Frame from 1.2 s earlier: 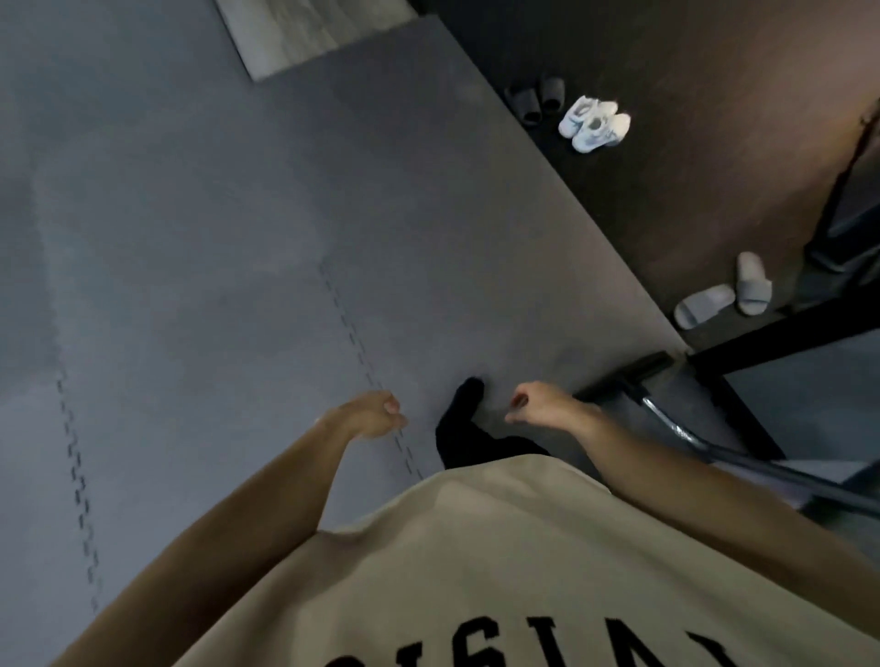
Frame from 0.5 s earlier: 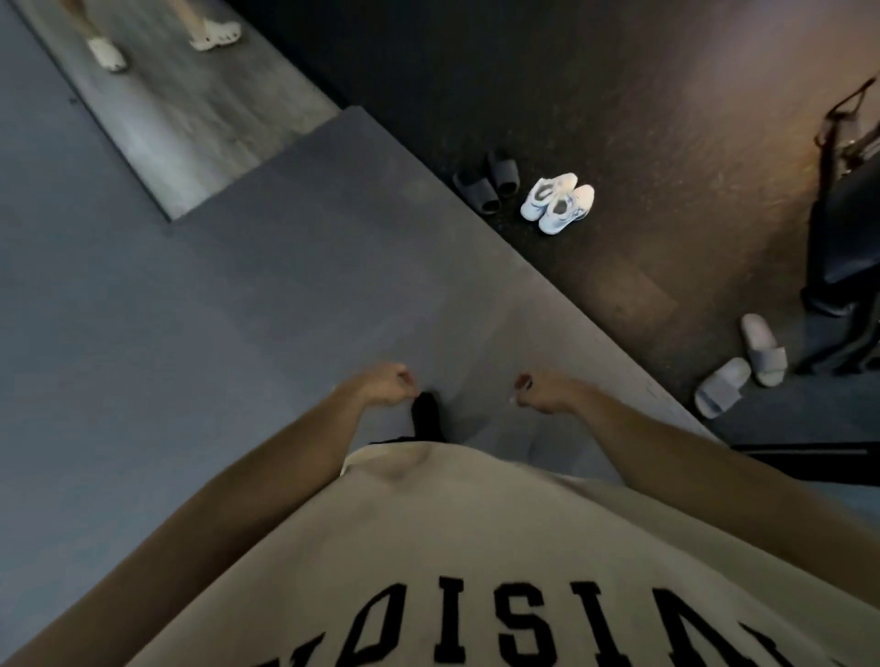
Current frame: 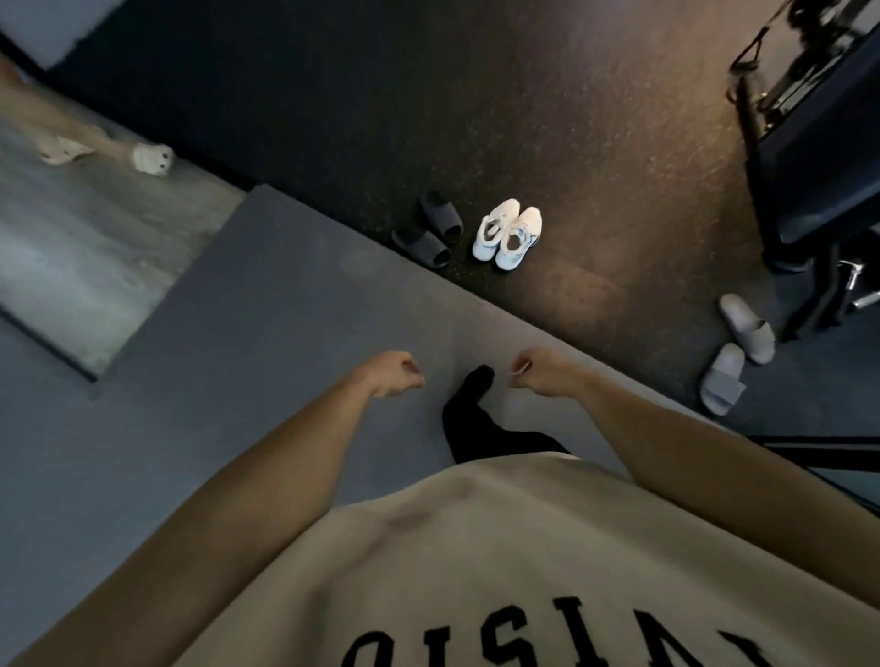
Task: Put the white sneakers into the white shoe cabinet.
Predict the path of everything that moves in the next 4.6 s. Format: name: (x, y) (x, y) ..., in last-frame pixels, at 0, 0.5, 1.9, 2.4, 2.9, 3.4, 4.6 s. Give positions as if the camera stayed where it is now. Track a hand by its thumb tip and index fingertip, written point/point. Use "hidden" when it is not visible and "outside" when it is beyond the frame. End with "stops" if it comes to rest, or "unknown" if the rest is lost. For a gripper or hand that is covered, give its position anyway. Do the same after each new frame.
white sneaker with blue stripes: (496, 228) (496, 228) (500, 221) (507, 175) (535, 60) (555, 39) (577, 392)
white sneaker with blue stripes: (520, 238) (520, 238) (524, 236) (537, 194) (575, 87) (602, 60) (531, 456)
left hand: (424, 380)/(414, 374) (452, 181)/(445, 179) (487, 242)/(488, 240) (505, 190)/(503, 188) (532, 71)/(531, 68) (550, 52)/(551, 46) (521, 372)/(531, 380)
right hand: (507, 382)/(515, 373) (532, 191)/(533, 197) (505, 251)/(507, 247) (519, 198)/(520, 195) (556, 80)/(557, 78) (574, 49)/(577, 49) (485, 402)/(491, 412)

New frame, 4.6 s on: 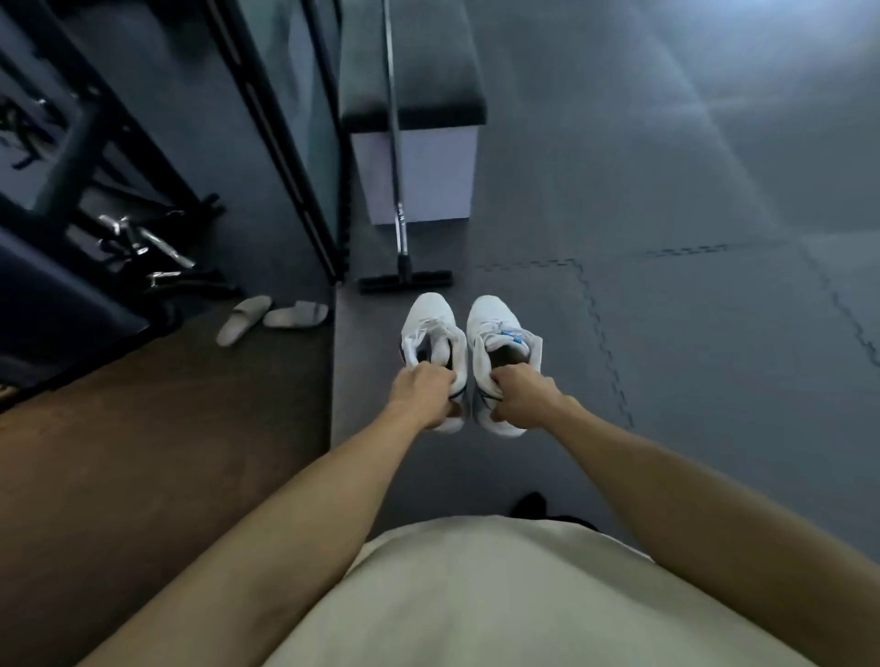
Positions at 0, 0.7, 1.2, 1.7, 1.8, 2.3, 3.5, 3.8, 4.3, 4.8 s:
white sneaker with blue stripes: (433, 355) (613, 205) (641, 99) (663, 16) (659, 3) outside outside outside outside outside
white sneaker with blue stripes: (500, 358) (680, 223) (695, 107) (709, 21) (701, 6) outside outside outside outside outside
left hand: (453, 397)/(451, 388) (626, 234)/(615, 230) (650, 123)/(640, 121) (673, 32)/(664, 31) (667, 21)/(659, 20) outside outside outside outside outside
right hand: (496, 407)/(501, 397) (666, 252)/(672, 248) (681, 134)/(689, 126) (698, 39)/(703, 35) (692, 26)/(697, 21) outside outside outside outside outside

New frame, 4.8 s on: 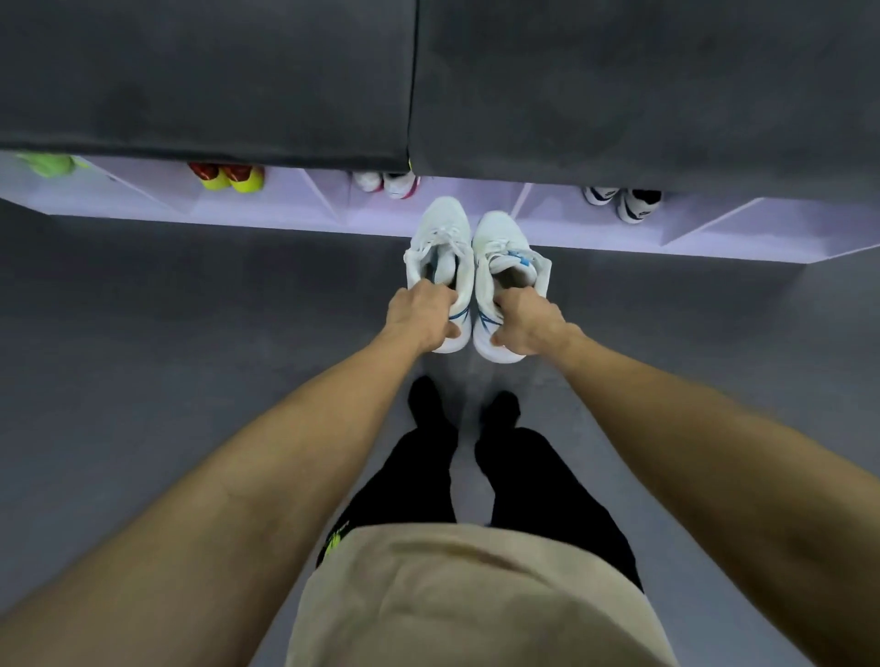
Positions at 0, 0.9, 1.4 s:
white sneaker with blue stripes: (440, 271) (441, 200) (448, 159)
white sneaker with blue stripes: (509, 282) (474, 208) (478, 164)
left hand: (458, 329)/(446, 320) (446, 227)/(443, 215) (451, 181)/(451, 161)
right hand: (498, 334)/(497, 324) (467, 231)/(466, 222) (466, 183)/(472, 169)

